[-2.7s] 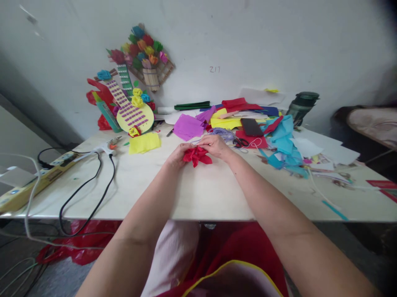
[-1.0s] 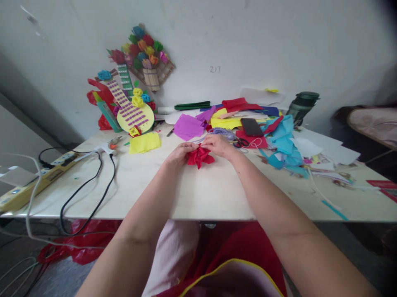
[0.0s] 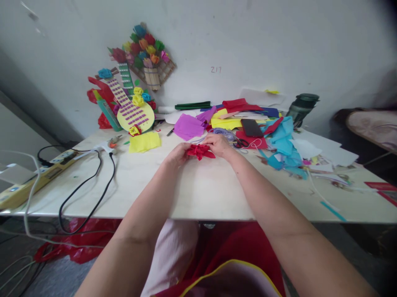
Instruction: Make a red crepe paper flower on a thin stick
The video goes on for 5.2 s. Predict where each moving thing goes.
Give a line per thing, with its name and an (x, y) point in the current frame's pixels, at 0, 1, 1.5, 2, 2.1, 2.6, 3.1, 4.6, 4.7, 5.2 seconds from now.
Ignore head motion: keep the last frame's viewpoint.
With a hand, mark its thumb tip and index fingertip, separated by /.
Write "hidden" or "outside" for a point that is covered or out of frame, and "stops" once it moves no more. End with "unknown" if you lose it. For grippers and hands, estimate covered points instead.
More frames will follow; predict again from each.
thin wooden stick: (200, 143) (200, 143) (200, 143) (200, 144) (200, 144) (202, 146) (201, 142) (204, 141) (204, 141) (210, 140)
left hand: (194, 148)/(197, 147) (199, 149)/(197, 150) (196, 145)/(198, 145) (195, 149)/(196, 148) (195, 148)/(195, 147) (199, 147)/(196, 149) (195, 137)/(198, 146) (194, 152)/(200, 144) (194, 152)/(199, 143) (191, 150)/(193, 142)
right hand: (204, 144)/(199, 146) (204, 148)/(201, 150) (203, 146)/(201, 147) (206, 145)/(200, 148) (205, 146)/(199, 147) (202, 148)/(199, 148) (203, 145)/(200, 146) (206, 144)/(202, 143) (206, 144)/(202, 143) (209, 142)/(205, 140)

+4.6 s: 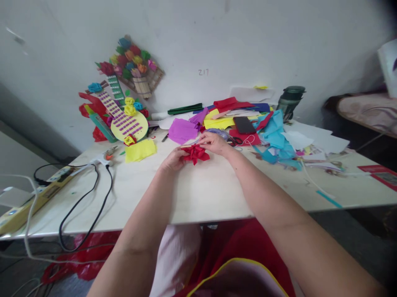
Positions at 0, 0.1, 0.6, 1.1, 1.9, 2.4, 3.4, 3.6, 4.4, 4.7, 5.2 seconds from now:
red crepe paper flower: (195, 153) (195, 153) (193, 151) (188, 147) (190, 144) (194, 144) (191, 148) (189, 147) (179, 146) stops
thin wooden stick: (198, 144) (198, 144) (204, 141) (204, 139) (197, 132) (198, 133) (195, 139) (194, 138) (191, 143) stops
left hand: (189, 155)/(194, 147) (189, 156)/(193, 146) (186, 153)/(187, 146) (183, 150)/(184, 142) (188, 148)/(185, 139) (187, 142)/(193, 141) (181, 139)/(190, 137) (180, 142)/(190, 140) (175, 144)/(172, 137) stops
right hand: (200, 146)/(196, 146) (200, 146)/(197, 146) (203, 144)/(199, 142) (210, 142)/(207, 142) (199, 144)/(197, 143) (201, 144)/(197, 141) (202, 149)/(191, 143) (202, 149)/(192, 144) (195, 144)/(194, 145) (197, 146)/(195, 147) (196, 147)/(192, 144)

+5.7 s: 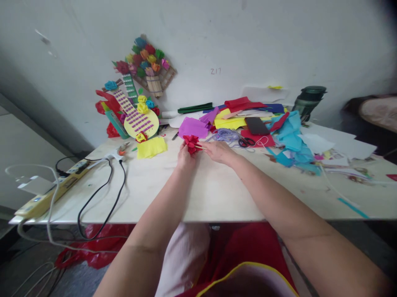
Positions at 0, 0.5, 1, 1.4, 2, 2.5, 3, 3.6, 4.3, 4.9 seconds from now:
red crepe paper flower: (192, 145) (194, 145) (196, 147) (196, 146) (197, 147) (198, 147) (198, 148) (201, 147) (207, 159) (205, 158)
thin wooden stick: (203, 148) (203, 150) (204, 148) (205, 150) (204, 148) (204, 148) (204, 150) (213, 134) (219, 145) (218, 144)
left hand: (189, 144)/(188, 137) (191, 143)/(189, 136) (190, 140)/(192, 137) (194, 144)/(192, 138) (193, 145)/(191, 138) (193, 144)/(191, 137) (193, 145)/(193, 138) (196, 143)/(197, 139) (207, 150)/(207, 141) (204, 144)/(206, 141)
right hand: (206, 150)/(198, 143) (204, 150)/(196, 143) (209, 149)/(199, 143) (211, 150)/(199, 144) (211, 151)/(200, 145) (208, 151)/(200, 146) (206, 151)/(201, 150) (214, 139)/(214, 139) (217, 154)/(208, 148) (210, 152)/(208, 148)

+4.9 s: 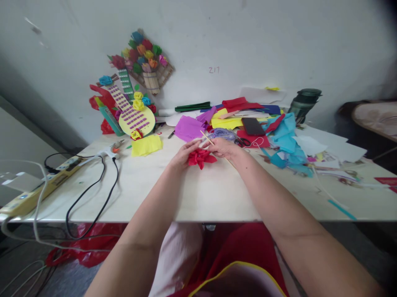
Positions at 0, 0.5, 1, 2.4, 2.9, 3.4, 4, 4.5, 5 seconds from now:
red crepe paper flower: (200, 158) (201, 146) (200, 148) (202, 156) (202, 158) stops
thin wooden stick: (213, 144) (220, 139) (212, 134) (210, 143) (208, 144) stops
left hand: (200, 143)/(202, 140) (196, 144)/(196, 137) (194, 145)/(195, 142) (198, 145)/(199, 148) (200, 151)/(201, 151) (198, 147)/(202, 149) (200, 148)/(201, 150) stops
right hand: (205, 152)/(203, 147) (210, 139)/(210, 138) (209, 135)/(209, 142) (212, 145)/(205, 141) (211, 146)/(203, 142) (208, 147)/(199, 144) (204, 146)/(199, 145) stops

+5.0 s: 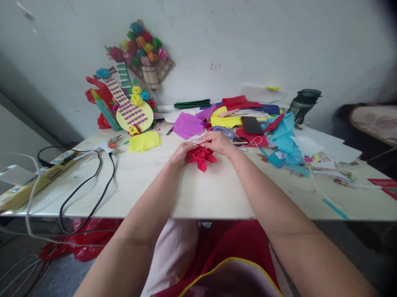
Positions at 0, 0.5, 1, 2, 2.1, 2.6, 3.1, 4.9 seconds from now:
red crepe paper flower: (201, 157) (201, 157) (202, 157) (202, 154) (202, 154) (201, 154) (200, 153) (196, 146)
thin wooden stick: (205, 143) (208, 143) (215, 143) (236, 140) (236, 140) (237, 141) (236, 141) hidden
left hand: (198, 147)/(197, 149) (200, 144)/(198, 150) (201, 146)/(199, 150) (200, 146)/(199, 149) (200, 146)/(199, 149) (200, 148)/(198, 150) (199, 147)/(196, 150) (191, 136)/(193, 139)

